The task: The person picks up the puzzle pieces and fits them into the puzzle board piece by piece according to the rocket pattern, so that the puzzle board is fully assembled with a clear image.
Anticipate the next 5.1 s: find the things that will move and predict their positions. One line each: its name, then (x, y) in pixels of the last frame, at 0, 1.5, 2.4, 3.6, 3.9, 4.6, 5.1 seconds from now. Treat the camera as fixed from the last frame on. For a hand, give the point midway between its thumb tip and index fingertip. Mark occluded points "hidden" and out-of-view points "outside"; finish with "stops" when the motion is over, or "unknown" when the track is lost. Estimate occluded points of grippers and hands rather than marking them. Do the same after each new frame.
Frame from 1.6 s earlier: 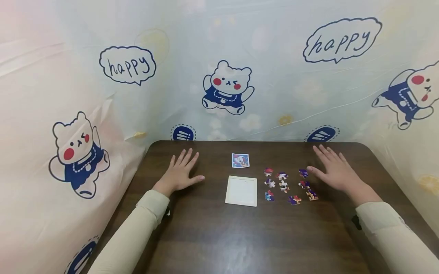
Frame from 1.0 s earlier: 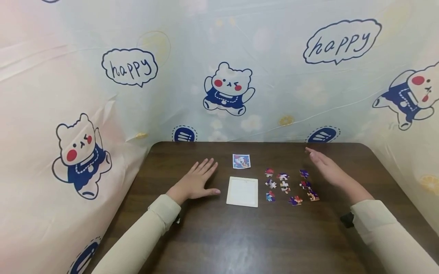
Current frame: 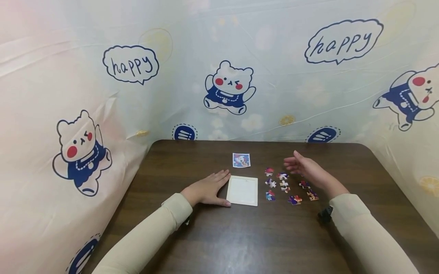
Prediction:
red and white puzzle piece: (270, 172) (269, 172) (265, 172) (241, 182) (239, 182) stops
right hand: (285, 157) (262, 170) (261, 170) (236, 179) (232, 180) stops

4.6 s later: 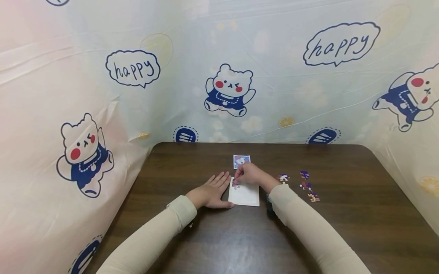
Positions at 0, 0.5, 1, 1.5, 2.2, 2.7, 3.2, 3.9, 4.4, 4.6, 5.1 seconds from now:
white and purple puzzle piece: (285, 178) (285, 178) (285, 178) (285, 178) (285, 178) (285, 178) (283, 178) (283, 178) (282, 177) (280, 175) (272, 175)
right hand: (229, 182) (230, 181) (230, 178) (239, 170) (267, 169) (278, 169) (278, 175) (277, 178) (278, 176) (276, 175) (269, 174)

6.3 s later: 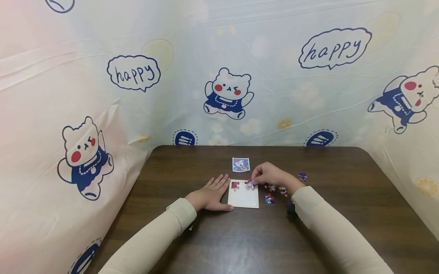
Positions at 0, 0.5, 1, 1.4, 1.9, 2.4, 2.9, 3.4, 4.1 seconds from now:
right hand: (246, 182) (239, 183) (238, 183) (237, 184) (237, 183) (237, 183) (240, 181) (248, 181) (268, 177)

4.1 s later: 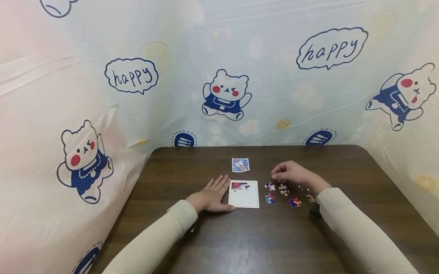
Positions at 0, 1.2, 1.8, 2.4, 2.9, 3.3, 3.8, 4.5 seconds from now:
dark purple puzzle piece: (302, 176) (302, 176) (302, 176) (302, 174) (302, 174) (296, 173) (283, 177) (268, 182)
right hand: (267, 177) (290, 170) (295, 173) (294, 177) (295, 174) (288, 171) (275, 173) (259, 179)

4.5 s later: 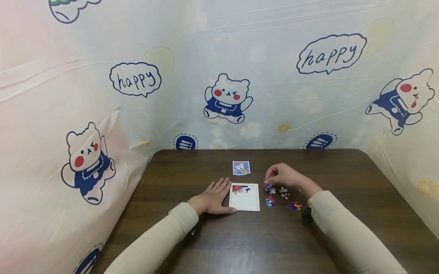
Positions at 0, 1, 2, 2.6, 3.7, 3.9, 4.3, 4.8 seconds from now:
dark purple puzzle piece: (268, 185) (254, 190) stops
right hand: (260, 182) (246, 187) (244, 187) (244, 188) (245, 188) (245, 188) (247, 184) (259, 182)

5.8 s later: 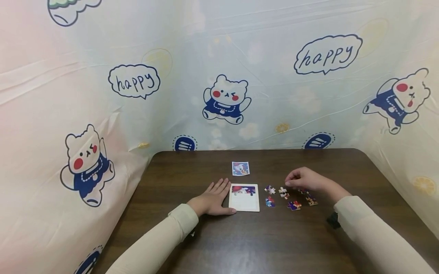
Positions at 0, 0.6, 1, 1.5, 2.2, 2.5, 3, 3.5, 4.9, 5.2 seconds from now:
dark multicolored puzzle piece with white tab: (303, 192) (303, 192) (303, 192) (304, 190) (304, 189) (304, 190) (298, 187) (283, 191) (252, 197) (250, 197)
right hand: (281, 184) (290, 184) (295, 185) (297, 188) (296, 191) (297, 189) (292, 185) (277, 188) (245, 194) (243, 195)

